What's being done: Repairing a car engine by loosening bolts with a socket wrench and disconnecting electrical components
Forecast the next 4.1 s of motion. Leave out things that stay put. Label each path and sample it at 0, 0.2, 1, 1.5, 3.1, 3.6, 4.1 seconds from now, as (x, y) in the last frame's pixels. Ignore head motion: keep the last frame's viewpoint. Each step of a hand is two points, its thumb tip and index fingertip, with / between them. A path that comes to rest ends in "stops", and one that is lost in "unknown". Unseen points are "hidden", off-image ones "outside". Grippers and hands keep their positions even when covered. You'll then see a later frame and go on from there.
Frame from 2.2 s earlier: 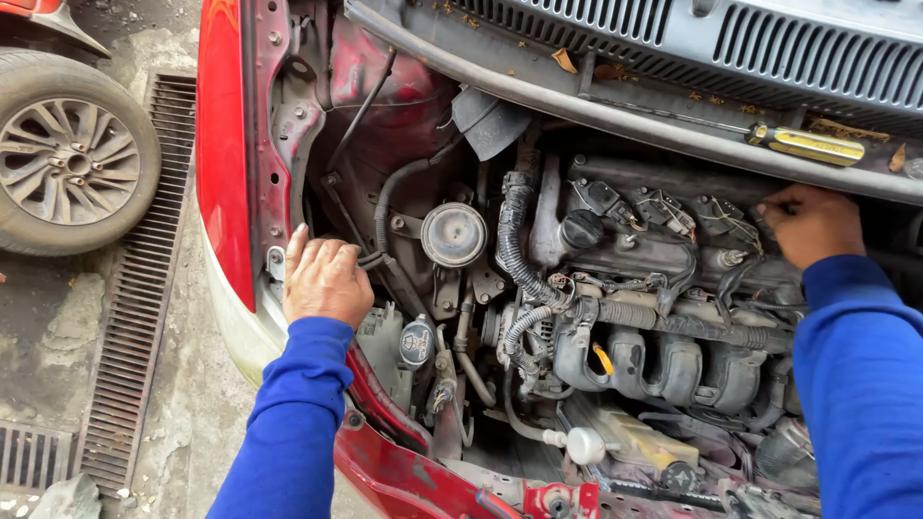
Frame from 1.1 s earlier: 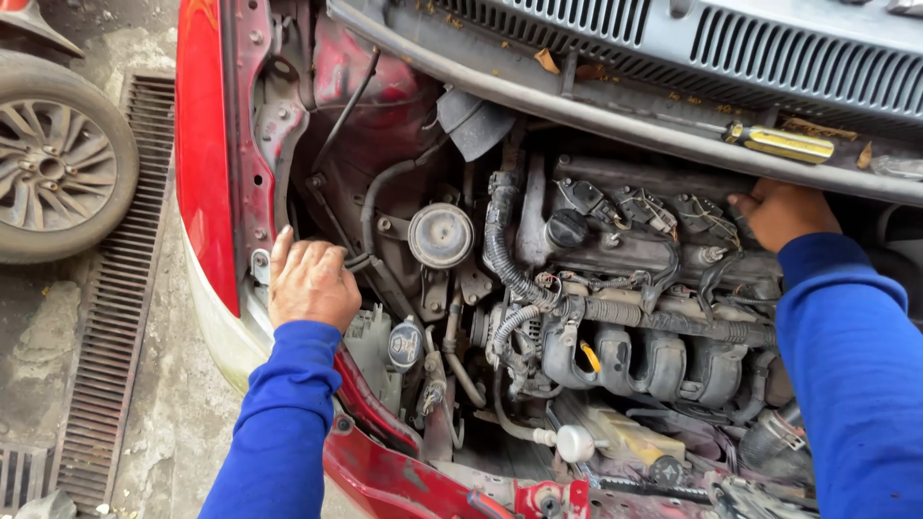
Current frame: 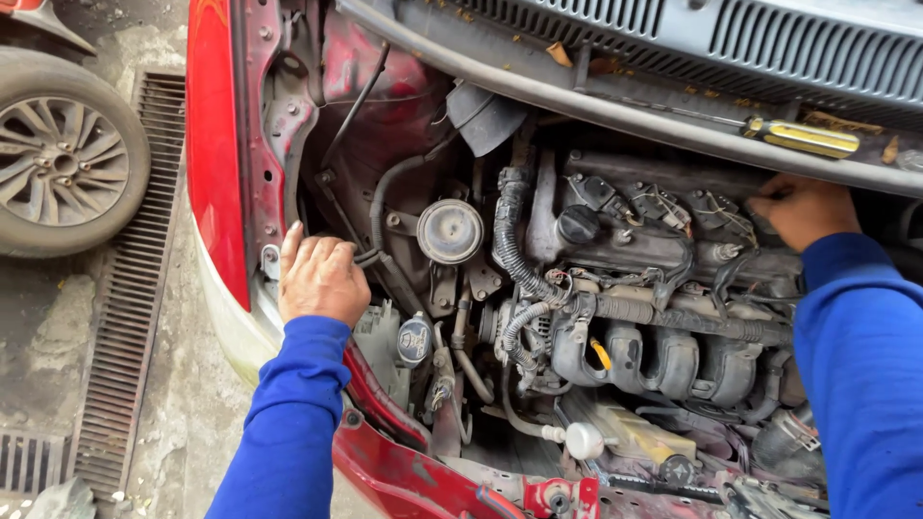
right hand: (748, 203)/(761, 198) (746, 196)/(772, 205) (745, 199)/(759, 200) (749, 192)/(776, 187) outside outside outside

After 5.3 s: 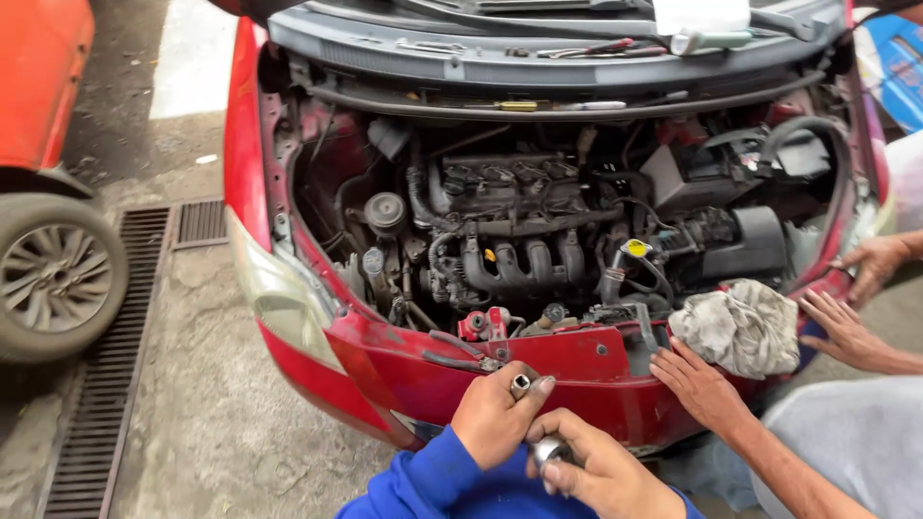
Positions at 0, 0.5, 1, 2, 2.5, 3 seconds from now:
chrome ratchet wrench: (551, 453) (565, 438) (544, 417) (591, 359) (586, 403) (583, 443)
chrome deep socket: (521, 385) (491, 378) (520, 422) (553, 341) (552, 386) (551, 428)
chrome socket extension bar: hidden (516, 431) (510, 477) (392, 290) (397, 103) (394, 91)
left hand: (545, 380)/(532, 397) (516, 374)/(503, 393) (522, 431)/(523, 424) (397, 256)/(412, 272) (386, 105)/(394, 99) (328, 170)/(331, 160)
right hand: (543, 464)/(528, 438) (675, 386)/(650, 363) (546, 406)/(518, 395) (567, 347)/(569, 344) (698, 387)/(648, 365) (563, 451)/(584, 421)

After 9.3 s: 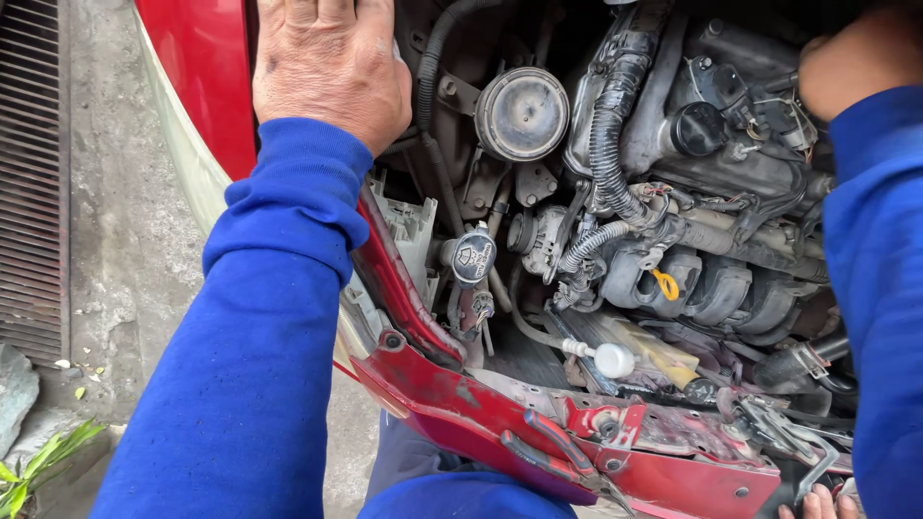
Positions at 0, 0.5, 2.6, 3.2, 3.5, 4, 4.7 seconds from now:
right hand: (823, 37)/(850, 61) (777, 52)/(830, 18) (797, 32)/(822, 47) (800, 33)/(825, 43) (814, 27)/(833, 36) (799, 52)/(831, 39) (800, 82)/(833, 18)

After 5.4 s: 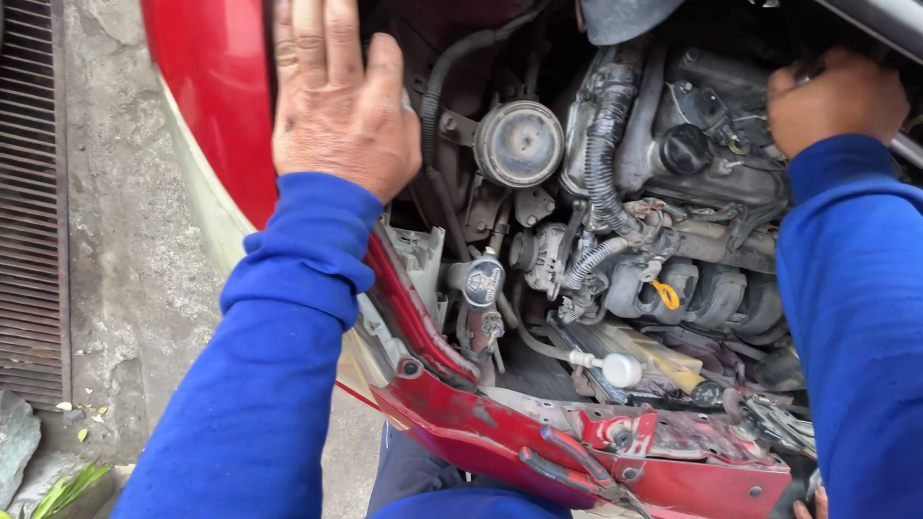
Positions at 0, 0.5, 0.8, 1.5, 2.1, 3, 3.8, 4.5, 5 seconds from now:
chrome ratchet wrench: (816, 69) (817, 73) (893, 100) (862, 101) (878, 208) (866, 105) (871, 207) (846, 91) (848, 88)
chrome deep socket: (811, 105) (822, 113) (828, 117) (825, 118) (821, 119) hidden (811, 118) hidden hidden
right hand: (788, 69)/(818, 82) (797, 66)/(823, 77) (863, 89)/(887, 104) (824, 92)/(859, 102) (829, 83)/(862, 120) (809, 105)/(860, 98) (824, 81)/(876, 68) (818, 83)/(859, 86) (821, 85)/(862, 80)

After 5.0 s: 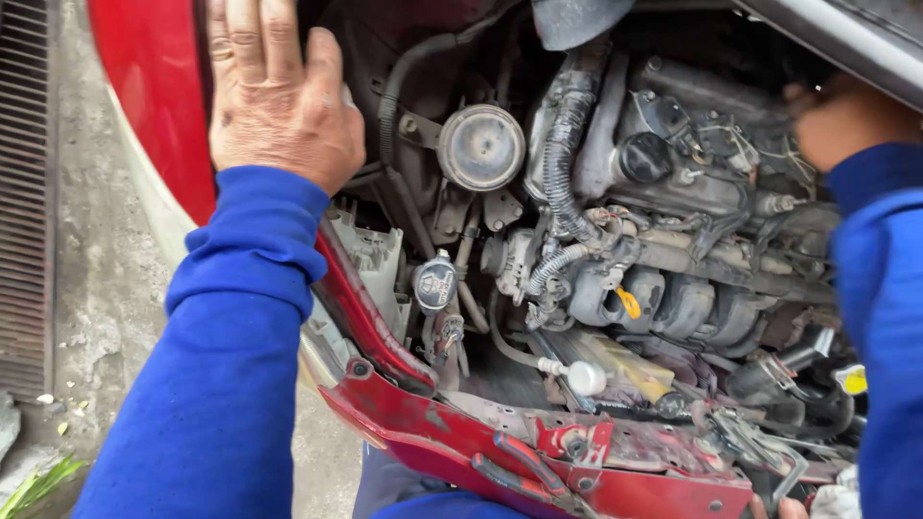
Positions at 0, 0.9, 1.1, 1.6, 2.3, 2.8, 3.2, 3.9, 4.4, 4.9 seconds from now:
chrome ratchet wrench: (820, 98) (823, 92) outside outside outside hidden hidden hidden outside hidden
right hand: (792, 94)/(835, 90) (800, 90)/(815, 89) (812, 102)/(823, 96) (818, 96)/(828, 102) (879, 114)/outside (859, 114)/(896, 81) (841, 117)/(870, 104) (861, 120)/(879, 108) (868, 106)/(917, 70) (871, 110)/outside

